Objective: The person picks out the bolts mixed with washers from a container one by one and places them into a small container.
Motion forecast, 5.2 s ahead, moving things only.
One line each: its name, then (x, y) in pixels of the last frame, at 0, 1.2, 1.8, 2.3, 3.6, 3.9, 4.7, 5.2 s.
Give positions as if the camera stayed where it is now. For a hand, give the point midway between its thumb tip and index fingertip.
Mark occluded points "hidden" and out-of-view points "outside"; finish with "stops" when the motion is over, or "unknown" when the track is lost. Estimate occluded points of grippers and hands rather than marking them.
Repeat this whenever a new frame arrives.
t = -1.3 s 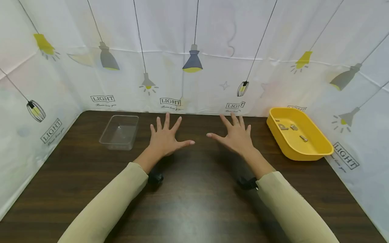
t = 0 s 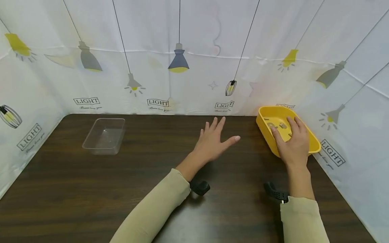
yellow plastic tub: (287, 131) (289, 132) (282, 136) (276, 136) (259, 135) (255, 135) (245, 134) (239, 135)
long silver bolt: hidden (293, 136) (287, 140) (282, 140) (267, 139) (263, 139) (253, 138) (248, 139)
left hand: (235, 126) (257, 135) (265, 134) (260, 132) (244, 131) (239, 131) (229, 130) (223, 131)
right hand: (284, 122) (318, 144) (312, 150) (308, 148) (290, 139) (286, 139) (274, 138) (268, 139)

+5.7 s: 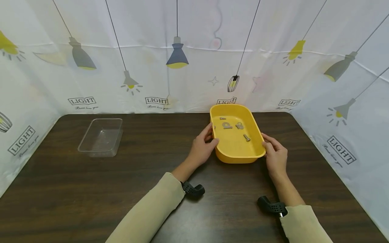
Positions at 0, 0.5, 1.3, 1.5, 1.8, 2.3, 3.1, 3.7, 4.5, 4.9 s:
yellow plastic tub: (236, 134) (229, 134) (209, 137) (201, 138) (192, 139) (185, 139) stops
short silver bolt: (215, 128) (208, 129) (189, 133) (182, 134) (171, 135) (167, 135) stops
long silver bolt: (246, 138) (239, 138) (221, 141) (214, 142) (203, 143) (199, 143) stops
left hand: (219, 129) (212, 131) (191, 134) (183, 136) (173, 138) (165, 136) stops
right hand: (266, 137) (259, 137) (239, 139) (231, 140) (221, 142) (212, 141) (210, 132) stops

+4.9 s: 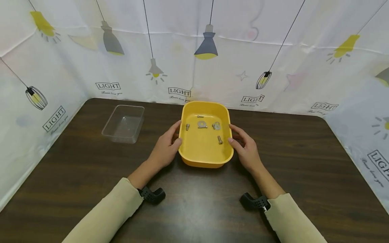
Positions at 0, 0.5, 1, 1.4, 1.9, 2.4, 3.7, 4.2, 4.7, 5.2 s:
short silver bolt: (188, 127) (188, 126) (188, 126) (188, 126) hidden hidden hidden hidden (190, 110) (181, 107)
left hand: (186, 129) (192, 129) (194, 123) (193, 120) (191, 125) (190, 125) (194, 132) (198, 128) (195, 111) (187, 107)

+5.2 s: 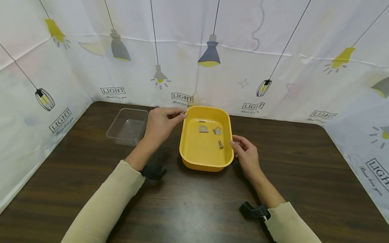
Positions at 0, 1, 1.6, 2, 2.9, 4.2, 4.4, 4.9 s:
short silver bolt: (184, 113) (138, 112) (138, 122) (138, 127) (138, 129) stops
left hand: (190, 113) (145, 112) (144, 123) (144, 127) (144, 129) (153, 114) (157, 111) (180, 106)

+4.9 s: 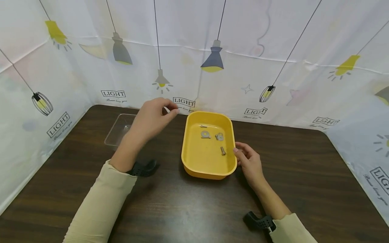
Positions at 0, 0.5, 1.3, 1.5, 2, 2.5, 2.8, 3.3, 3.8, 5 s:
long silver bolt: (222, 151) (222, 151) (222, 151) (222, 151) (222, 151) (224, 156) (224, 158) (222, 159) hidden (218, 147)
left hand: (183, 111) (206, 122) (228, 142) (228, 147) (226, 152) (227, 155) (227, 158) (227, 157) (226, 159) (222, 148)

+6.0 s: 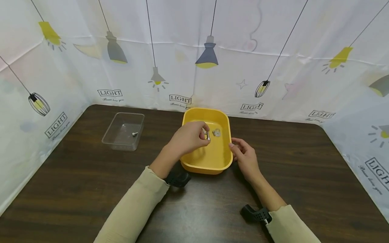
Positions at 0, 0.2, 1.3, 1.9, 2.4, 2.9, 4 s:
long silver bolt: (208, 135) (205, 134) (166, 131) (148, 126) (136, 123) (135, 125) (135, 132)
left hand: (213, 138) (210, 136) (173, 132) (155, 127) (143, 124) (141, 126) (142, 133)

